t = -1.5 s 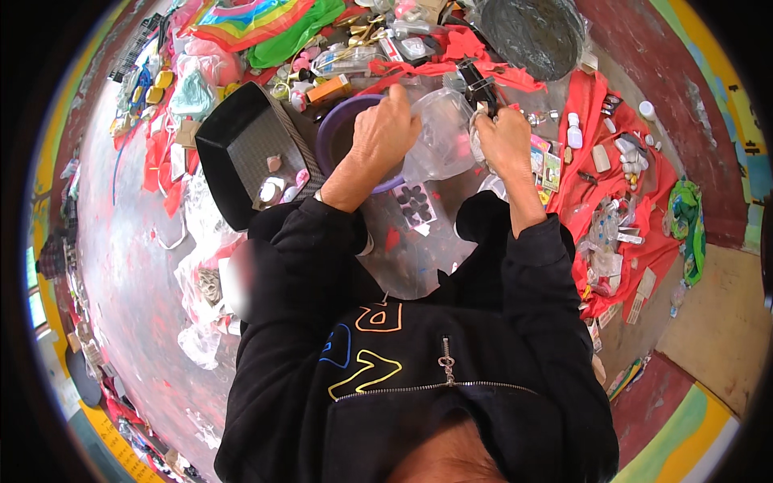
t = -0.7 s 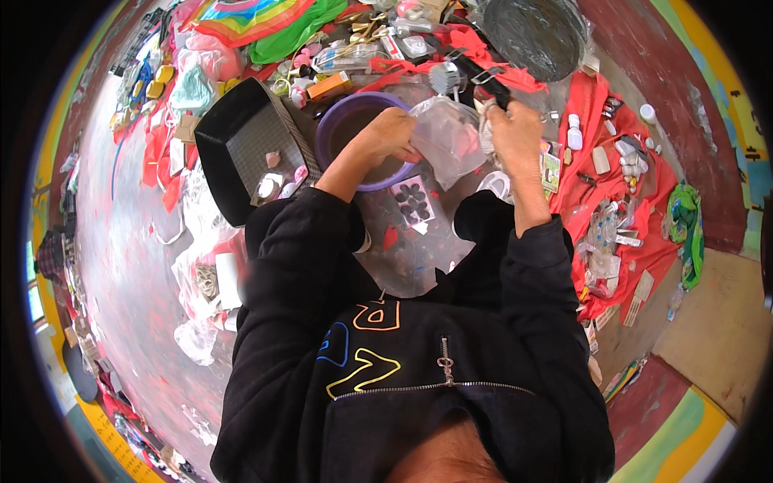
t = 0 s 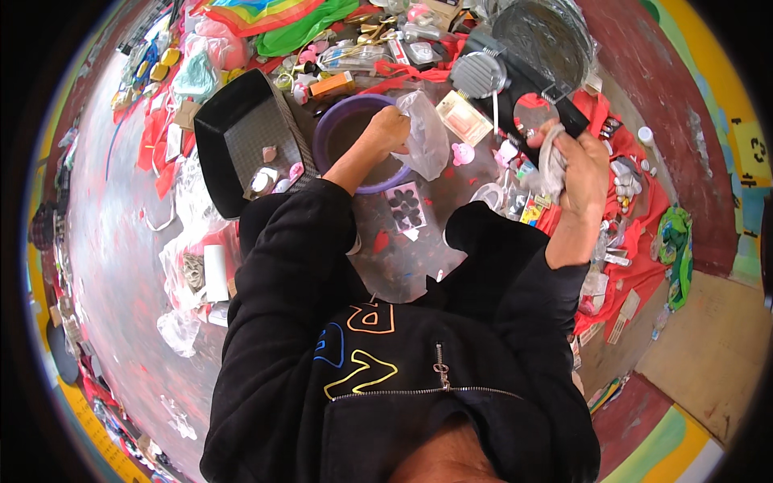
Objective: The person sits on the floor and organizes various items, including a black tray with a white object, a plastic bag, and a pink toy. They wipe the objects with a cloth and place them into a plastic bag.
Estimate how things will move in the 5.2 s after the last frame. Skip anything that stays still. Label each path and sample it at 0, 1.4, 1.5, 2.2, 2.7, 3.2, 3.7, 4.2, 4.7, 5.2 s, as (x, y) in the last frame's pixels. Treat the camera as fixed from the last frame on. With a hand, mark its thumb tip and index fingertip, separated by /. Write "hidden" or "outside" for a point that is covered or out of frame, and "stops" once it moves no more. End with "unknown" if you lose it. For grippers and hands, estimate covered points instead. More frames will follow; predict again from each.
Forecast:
clear plastic bag: (424, 133) (389, 77) (392, 67) (402, 78) (429, 60) (412, 61) (455, 58) (440, 44) (442, 55) (486, 58)
black toy stove tray with round metal fittings: (517, 97) (459, 113) (460, 112) (455, 120) (467, 93) (438, 87) (460, 67) (445, 53) (453, 66) (480, 59)
whitish wiping cloth: (551, 163) (479, 166) (475, 162) (466, 163) (475, 145) (450, 136) (463, 135) (458, 148) (475, 148) (489, 148)
left hand: (405, 124)/(409, 126) (418, 109)/(414, 97) (415, 100)/(408, 84) (432, 116)/(415, 119) (425, 128)/(413, 125) (422, 91)/(421, 76) (442, 129)/(452, 107) (441, 120)/(450, 86) (473, 159)/(495, 139) (440, 98)/(436, 76)
right hand: (554, 133)/(542, 125) (481, 139)/(485, 142) (480, 135)/(484, 141) (471, 131)/(475, 139) (484, 119)/(483, 133) (452, 131)/(456, 134) (473, 122)/(474, 136) (469, 124)/(472, 132) (467, 122)/(472, 108) (510, 114)/(517, 101)

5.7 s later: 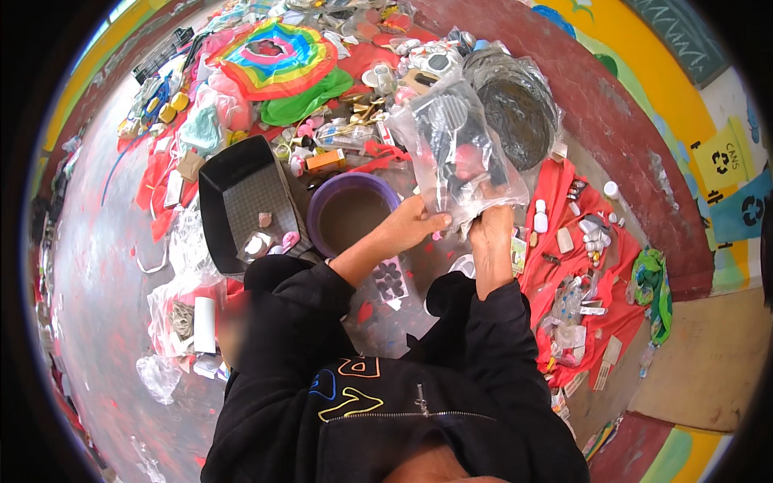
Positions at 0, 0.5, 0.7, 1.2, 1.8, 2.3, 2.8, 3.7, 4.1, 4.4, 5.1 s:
clear plastic bag: (459, 153) (434, 158) (431, 167) (398, 163) (389, 154) (396, 162) (411, 235) (411, 202) (425, 209) (429, 201) (412, 190)
black toy stove tray with round metal fittings: (459, 142) (426, 145) (428, 155) (393, 150) (374, 127) (388, 146) (406, 217) (410, 168) (427, 188) (430, 184) (415, 171)
whitish wiping cloth: (469, 211) hidden hidden hidden (458, 226) (474, 237) hidden hidden hidden hidden (434, 163)
left hand: (450, 221)/(456, 210) (389, 137)/(420, 137) (399, 148)/(433, 148) (375, 162)/(393, 152) (376, 174)/(379, 145) (382, 185)/(387, 162) (388, 218)/(396, 209) (376, 202)/(379, 189) (403, 213)/(419, 194) (409, 217)/(425, 191) (397, 179)/(409, 179)
right hand: (484, 177)/(485, 171) (450, 191)/(459, 168) (436, 197)/(438, 175) (419, 216)/(412, 196) (457, 185)/(454, 170) (469, 216)/(462, 212) (422, 181)/(428, 169) (474, 173)/(465, 173) (443, 185)/(439, 177) (451, 184)/(451, 175) (424, 185)/(422, 170)

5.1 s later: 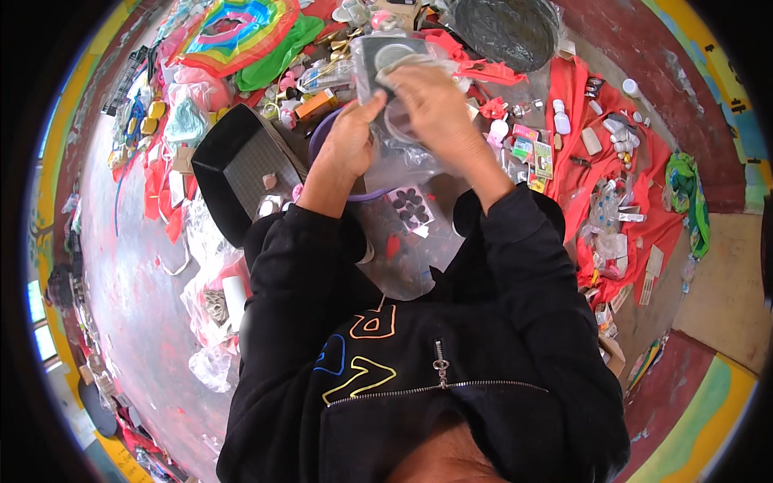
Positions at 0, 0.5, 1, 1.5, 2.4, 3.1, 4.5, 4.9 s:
clear plastic bag: (399, 103) (337, 82) (358, 82) (432, 83) (355, 113) (385, 125) (380, 138) (393, 150)
black toy stove tray with round metal fittings: (396, 82) (310, 67) (330, 70) (422, 90) (352, 89) (391, 100) (392, 119) (399, 130)
whitish wiping cloth: (413, 65) (418, 179) (406, 156) (448, 123) (389, 152) (390, 131) (490, 58) (512, 72)
left hand: (377, 95)/(393, 92) (294, 80)/(308, 70) (321, 82)/(341, 69) (399, 112)/(431, 117) (337, 104)/(358, 91) (378, 139)/(392, 107) (362, 155)/(382, 124) (363, 152)/(392, 130)
right hand: (407, 92)/(400, 77) (399, 153)/(407, 160) (401, 90)/(391, 106) (444, 77)/(433, 76) (405, 179)/(387, 151) (407, 135)/(391, 112) (498, 57)/(502, 42) (521, 50)/(526, 45)

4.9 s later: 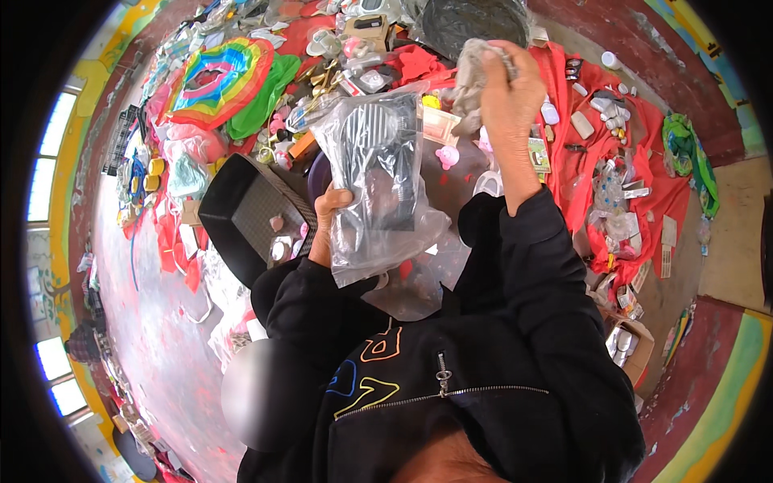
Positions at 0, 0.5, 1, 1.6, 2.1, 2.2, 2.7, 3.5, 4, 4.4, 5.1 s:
clear plastic bag: (377, 184) (373, 181) (339, 163) (331, 139) (350, 132) (350, 135) (357, 116) (414, 67) (662, 316) (595, 416) (551, 397)
black toy stove tray with round metal fittings: (379, 163) (380, 163) (335, 139) (335, 118) (345, 117) (345, 121) (362, 98) (422, 63) (669, 317) (599, 418) (553, 397)
whitish wiping cloth: (473, 82) (448, 105) (426, 193) (407, 200) (433, 180) (433, 177) (437, 177) (455, 205) (551, 396) (566, 438) hidden
left hand: (348, 193)/(374, 163) (342, 192)/(373, 162) (313, 161)/(340, 145) (318, 148)/(333, 126) (326, 133)/(338, 114) (334, 137)/(343, 118) (320, 134)/(326, 128) (368, 151)/(357, 113) (427, 150)/(436, 131) (393, 137)/(402, 127) (398, 161)/(400, 147)
right hand: (477, 57)/(481, 50) (457, 92)/(454, 82) (392, 152)/(402, 163) (372, 150)/(369, 153) (391, 147)/(387, 136) (389, 148)/(383, 136) (407, 131)/(398, 110) (451, 132)/(452, 116) (647, 325)/(645, 310) (588, 427)/(588, 423) (541, 415)/(542, 417)

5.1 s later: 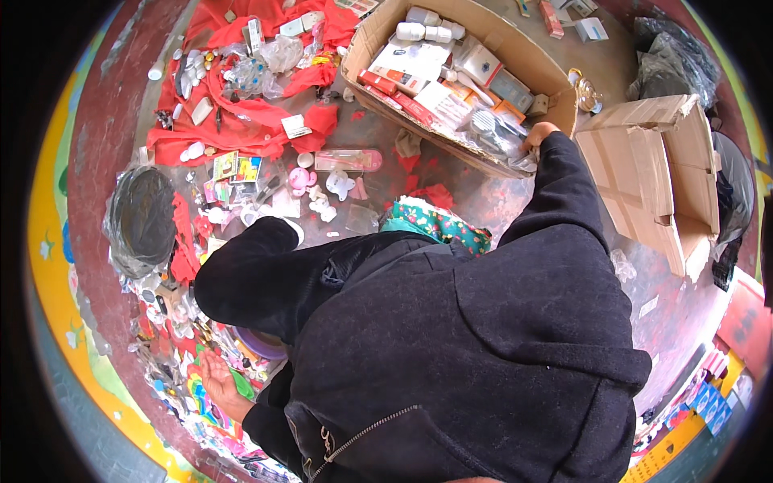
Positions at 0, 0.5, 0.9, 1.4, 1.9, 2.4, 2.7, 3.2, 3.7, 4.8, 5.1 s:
clear plastic bag: (495, 133) (475, 120) (469, 112) (464, 121) hidden hidden hidden hidden hidden hidden hidden
black toy stove tray with round metal fittings: (495, 130) (477, 120) (471, 112) (466, 121) hidden hidden hidden hidden hidden hidden hidden
whitish wiping cloth: hidden hidden hidden (421, 65) (406, 132) (294, 172) (286, 194) (245, 189) hidden hidden hidden
left hand: (204, 362)/(202, 352) (214, 366)/(214, 356) (228, 366)/(228, 357) (232, 370)/(232, 359) (231, 362)/(232, 353) (240, 346)/(242, 339) (250, 350)/(252, 343) (249, 349)/(250, 345) (248, 346)/(249, 341) (252, 342)/(253, 338) (253, 340)/(254, 336)
right hand: (521, 148)/(529, 142) (486, 132)/(492, 106) (491, 133)/(497, 114) (413, 71)/(418, 68) (380, 129)/(383, 119) (295, 176)/(298, 172) (271, 192)/(271, 188) (228, 190)/(229, 179) (246, 181)/(250, 178) (247, 174)/(238, 156) (245, 170)/(240, 156)

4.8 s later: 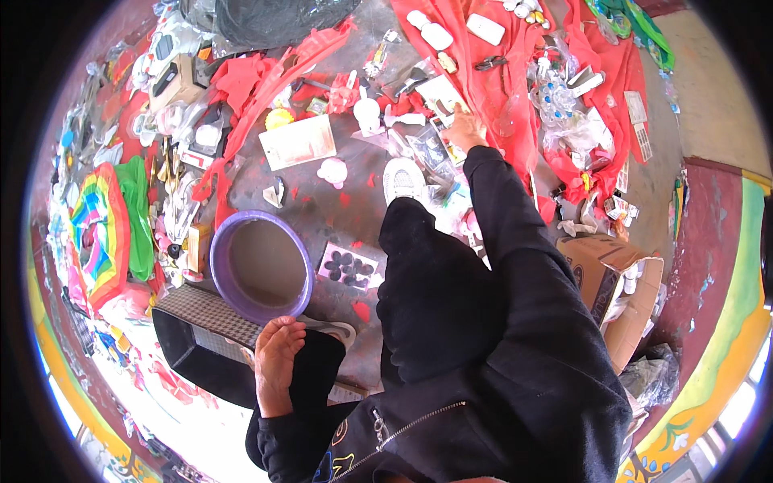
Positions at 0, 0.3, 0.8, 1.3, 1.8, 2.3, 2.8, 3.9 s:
whitish wiping cloth: hidden hidden hidden hidden (488, 191) (514, 178) hidden hidden
yellow and black picture packet: (457, 130) (457, 133) (447, 167) (450, 172) (452, 176) (452, 176) (467, 173) (502, 153)
pale green picture packet: (441, 98) (441, 98) (441, 98) (435, 116) (493, 146) (502, 148) (494, 150) hidden
right hand: (445, 133)/(458, 108) (445, 125)/(457, 108) (439, 138)/(441, 137) (434, 136)/(439, 128) (494, 164)/(492, 156) (503, 155)/(514, 152) (467, 177)/(477, 175) (455, 144)/(453, 141)

